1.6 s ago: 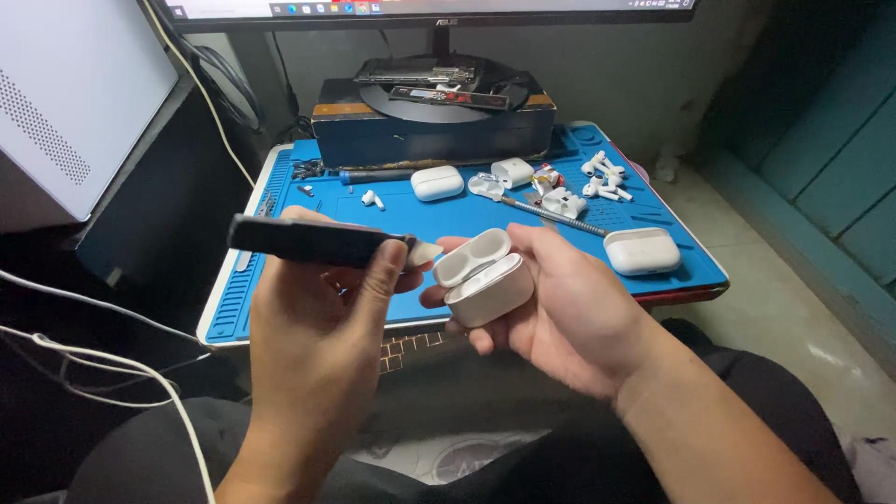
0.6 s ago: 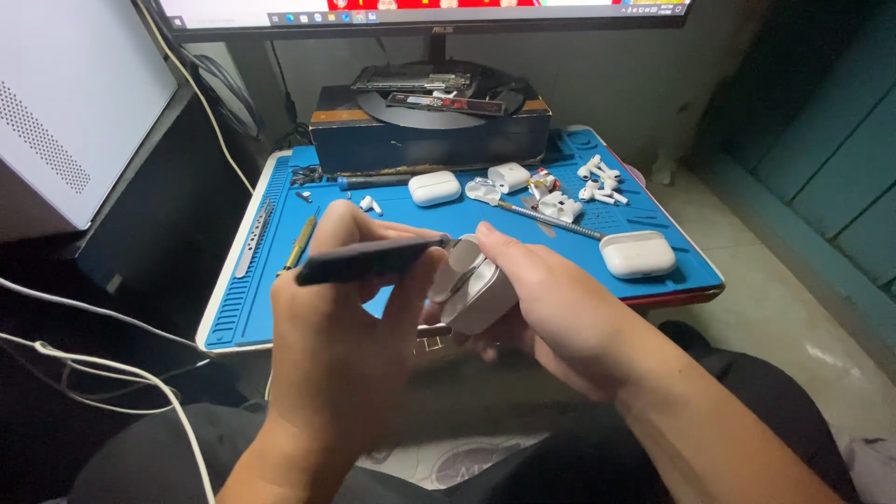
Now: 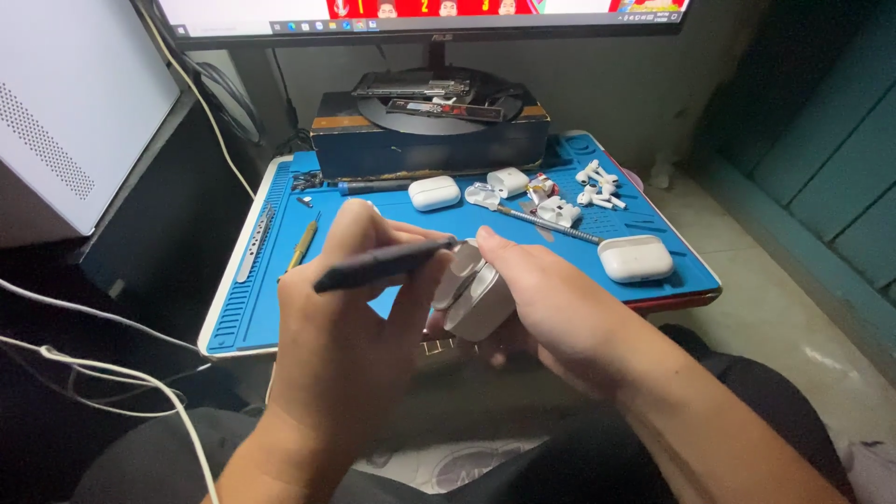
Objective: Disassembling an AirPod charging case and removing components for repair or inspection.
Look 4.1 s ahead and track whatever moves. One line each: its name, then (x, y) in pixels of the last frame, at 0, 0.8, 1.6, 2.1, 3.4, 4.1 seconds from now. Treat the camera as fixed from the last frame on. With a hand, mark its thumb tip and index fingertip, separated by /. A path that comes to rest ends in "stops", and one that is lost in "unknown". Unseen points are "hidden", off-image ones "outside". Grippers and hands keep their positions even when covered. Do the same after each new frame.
black pry knife with metal blade: (385, 263) (368, 230) (375, 230) (315, 257) (378, 282) (378, 282)
white AirPods Pro case with hinged lid: (473, 294) (478, 315) (476, 318) (515, 286) (435, 251) (451, 266)
white plastic inner lid liner: (455, 274) (457, 299) (457, 328) (490, 278) hidden (406, 274)
gold precision screwdriver: (302, 245) hidden hidden hidden (333, 265) hidden
left hand: (439, 256)/(422, 257) (416, 239)/(416, 252) (414, 244)/(424, 270) (348, 261)/(350, 265) (337, 283)/(321, 296) (409, 285)/(415, 258)
right hand: (475, 228)/(437, 298) (471, 249)/(417, 297) (468, 241)/(434, 288) (511, 244)/(476, 248) (411, 267)/(420, 222) (449, 288)/(454, 247)

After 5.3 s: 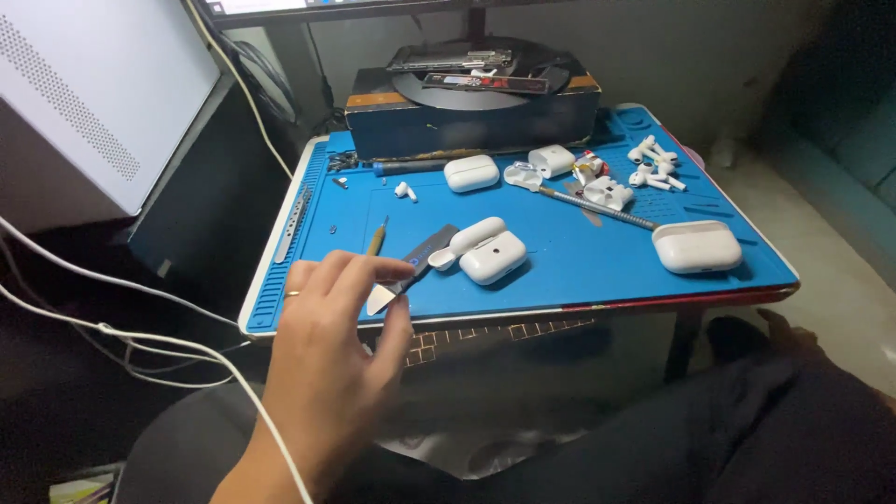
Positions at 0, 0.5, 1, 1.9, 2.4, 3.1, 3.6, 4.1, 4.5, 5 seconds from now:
black wireless computer mouse: hidden hidden (868, 466) (879, 483) (797, 394) (625, 209) (760, 294) (867, 471) (853, 471) (831, 469)
left hand: (401, 300)/(414, 278) (381, 318)/(394, 296) (367, 335)/(384, 310) (376, 337)/(392, 318) (515, 379)/(547, 372) (677, 282)/(628, 190) (729, 396)/(687, 270) (595, 353)/(591, 312) (593, 368)/(591, 339) (588, 369)/(590, 349)

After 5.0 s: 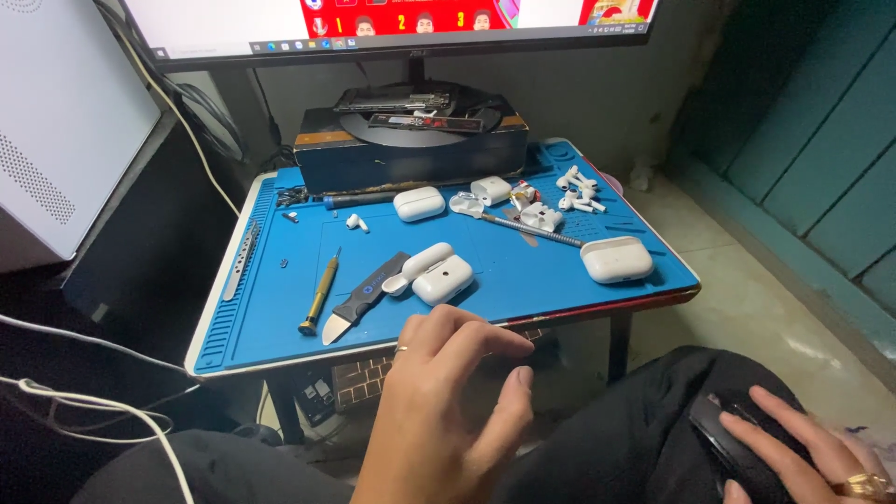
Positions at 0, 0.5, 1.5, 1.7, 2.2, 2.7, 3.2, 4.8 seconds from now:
black wireless computer mouse: (745, 445) (794, 461) (785, 461) (782, 461) (806, 469) (792, 460) (779, 452) (783, 458)
left hand: (528, 371)/(530, 355) (540, 381)/(544, 363) (527, 377)/(533, 366) (527, 376)/(534, 363) (502, 360)/(516, 349) (501, 366)/(515, 354) (484, 370)/(503, 355) (358, 298)/(379, 288)
right hand: (736, 481)/(727, 407) (774, 491)/(781, 426) (761, 503)/(764, 429) outside/(761, 432) (783, 492)/(800, 429) (772, 480)/(785, 415) (759, 479)/(773, 411) (771, 498)/(769, 423)

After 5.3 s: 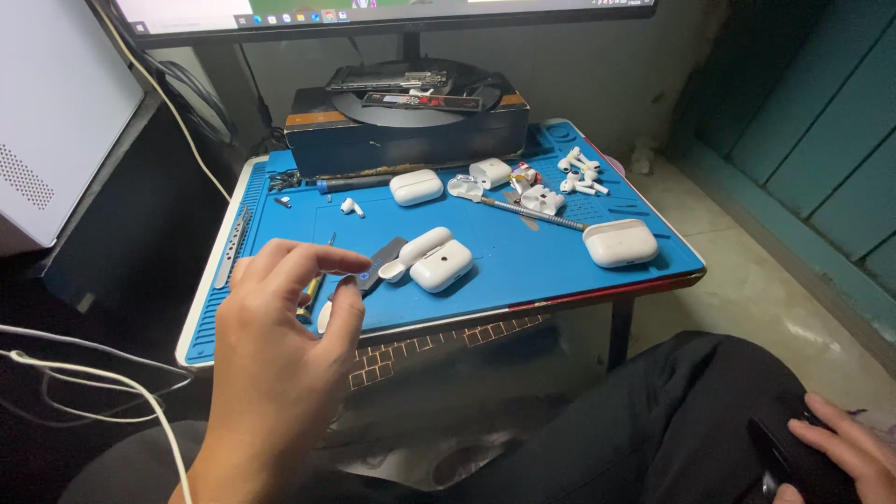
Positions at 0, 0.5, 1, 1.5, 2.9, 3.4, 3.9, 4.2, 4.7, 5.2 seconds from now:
white AirPods Pro case with hinged lid: (438, 260) (438, 260) (438, 260) (438, 260) (438, 260) (438, 260) (438, 260) (438, 260) (423, 261) (479, 221)
white plastic inner lid liner: (393, 269) (393, 269) (393, 269) (393, 269) (393, 269) (393, 269) (393, 269) (393, 269) (393, 269) (364, 223)
black wireless computer mouse: (795, 455) (803, 454) (811, 454) hidden hidden hidden (808, 409) (788, 440) (775, 392) (775, 392)
left hand: (351, 286)/(373, 273) (354, 288)/(378, 276) (350, 287)/(373, 275) (348, 289)/(370, 276) (330, 284)/(355, 271) (294, 270)/(316, 256) (278, 283)/(301, 270) (327, 271)/(343, 258) (366, 290)/(357, 269) (343, 235)/(351, 234)

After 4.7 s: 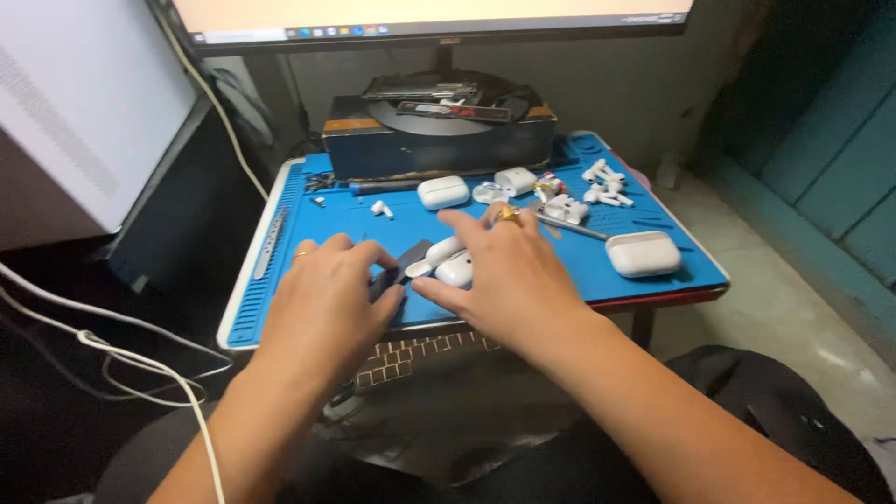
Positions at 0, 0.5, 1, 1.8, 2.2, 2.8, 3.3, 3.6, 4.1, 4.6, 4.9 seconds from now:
black pry knife with metal blade: (398, 270) (398, 270) (398, 270) (398, 270) (398, 270) (398, 270) (398, 270) (398, 270) (398, 270) (398, 270) (411, 258)
white AirPods Pro case with hinged lid: (452, 263) (508, 227) (479, 218) (491, 235) (497, 237) (494, 236) (495, 234) (492, 234) (488, 244) stops
white plastic inner lid liner: (419, 267) (398, 225) (336, 212) stops
single white earbud: (381, 209) (381, 209) (381, 209) (560, 155) hidden hidden hidden hidden hidden hidden hidden
left hand: (397, 288)/(389, 268) (378, 236)/(384, 235) (314, 212)/(318, 195) (546, 163)/(558, 161) (570, 147)/(575, 153) (312, 245)/(309, 247) (344, 186)/(345, 182) (330, 194)/(332, 203) (377, 230)/(382, 232) (396, 252)/(402, 255) (426, 251)/(423, 267)
right hand: (429, 284)/(451, 220) (499, 202)/(499, 197) (500, 176)/(472, 194) (503, 198)/(471, 216) (505, 193)/(470, 207) (505, 201)/(472, 208) (507, 198)/(476, 206) (508, 202)/(459, 219) (495, 196)/(460, 214) (499, 192)/(456, 213) (501, 194)/(461, 225)

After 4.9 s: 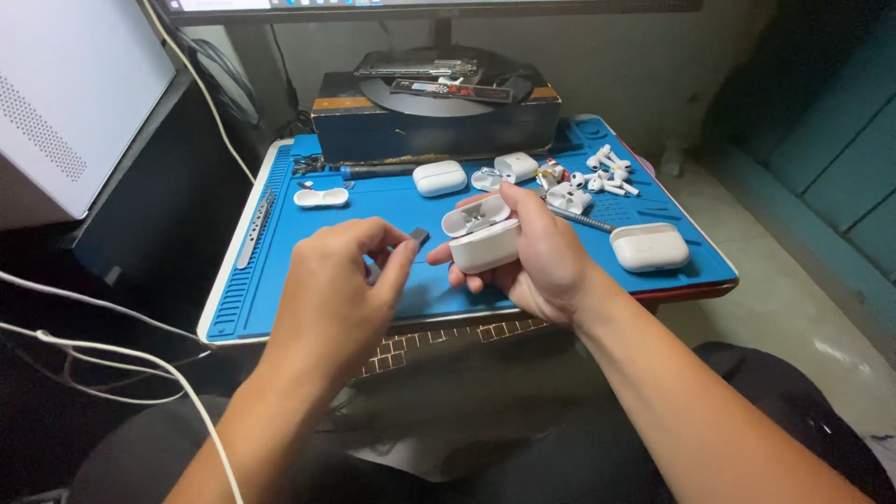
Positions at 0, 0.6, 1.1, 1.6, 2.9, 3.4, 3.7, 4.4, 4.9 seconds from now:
gold precision screwdriver: hidden hidden hidden hidden (344, 249) (330, 254) (344, 253) (321, 271) hidden
left hand: (415, 245)/(412, 261) (431, 229)/(432, 211) (391, 263)/(381, 257) (413, 269)/(411, 258) (346, 262)/(337, 253) (311, 258)/(319, 245) (340, 262)/(345, 256) (255, 252)/(264, 246) (390, 207)/(396, 213)
right hand: (497, 183)/(454, 216) (499, 178)/(443, 215) (499, 173)/(443, 210) (499, 186)/(443, 205) (505, 176)/(444, 199) (498, 185)/(445, 193) (494, 195)/(442, 192) (496, 183)/(441, 203) (495, 184)/(447, 225)

